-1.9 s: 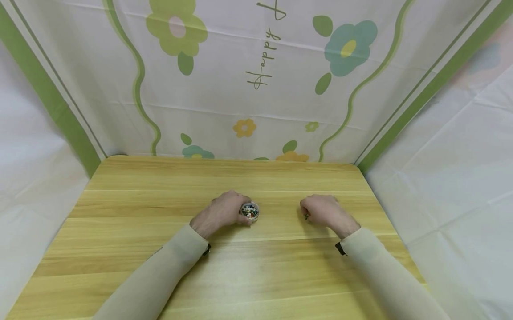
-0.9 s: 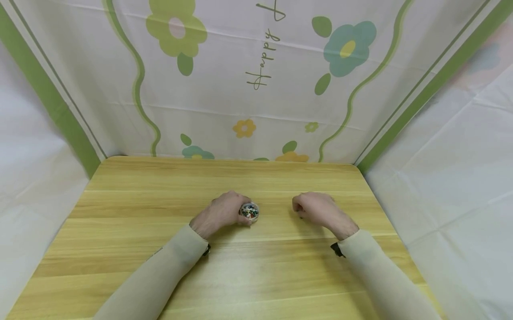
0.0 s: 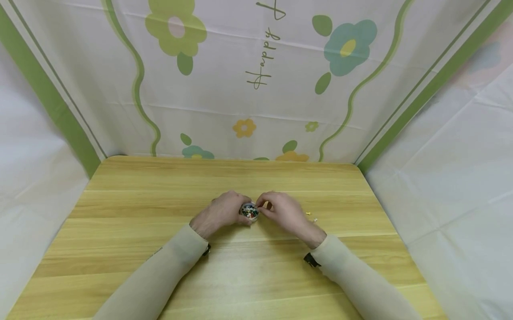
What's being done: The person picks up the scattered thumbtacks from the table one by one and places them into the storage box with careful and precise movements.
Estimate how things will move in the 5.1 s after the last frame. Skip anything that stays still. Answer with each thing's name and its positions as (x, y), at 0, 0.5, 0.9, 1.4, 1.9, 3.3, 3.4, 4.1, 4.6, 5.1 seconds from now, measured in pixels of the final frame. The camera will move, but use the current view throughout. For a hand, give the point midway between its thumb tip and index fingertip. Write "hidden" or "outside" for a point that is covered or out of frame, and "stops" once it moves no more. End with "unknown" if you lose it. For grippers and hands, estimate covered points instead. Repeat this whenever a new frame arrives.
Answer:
yellow thumbtack: (309, 213) (309, 213) (309, 213) (309, 213) hidden (274, 200) (272, 201) (254, 206) hidden hidden
right hand: (257, 211) (262, 210) (282, 204) (299, 207) (307, 216) (276, 203) unknown

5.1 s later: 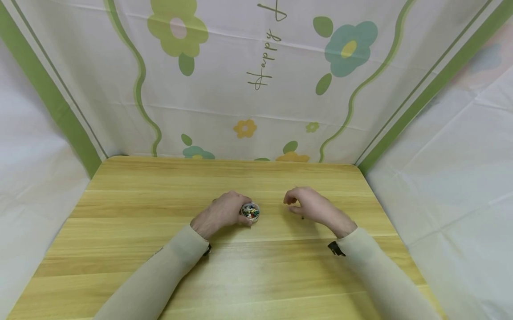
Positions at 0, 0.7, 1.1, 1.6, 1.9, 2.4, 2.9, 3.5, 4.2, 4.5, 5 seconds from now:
dark thumbtack: (303, 218) (303, 218) (297, 215) (290, 211) (286, 209) (270, 205) (254, 209) hidden hidden hidden hidden
right hand: (287, 209) (304, 220) (304, 222) (300, 217) (287, 212) (271, 207) (255, 213) (267, 212) (298, 214) (309, 219) (317, 225)

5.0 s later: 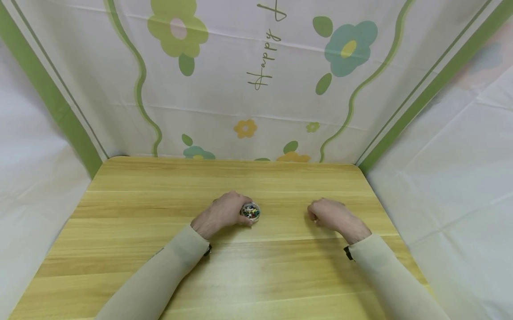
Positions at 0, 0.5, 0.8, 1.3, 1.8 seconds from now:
white thumbtack: (316, 221) (297, 215) (286, 212) (267, 206) (252, 208)
right hand: (317, 225) (309, 219) (295, 213) (267, 209) (251, 211)

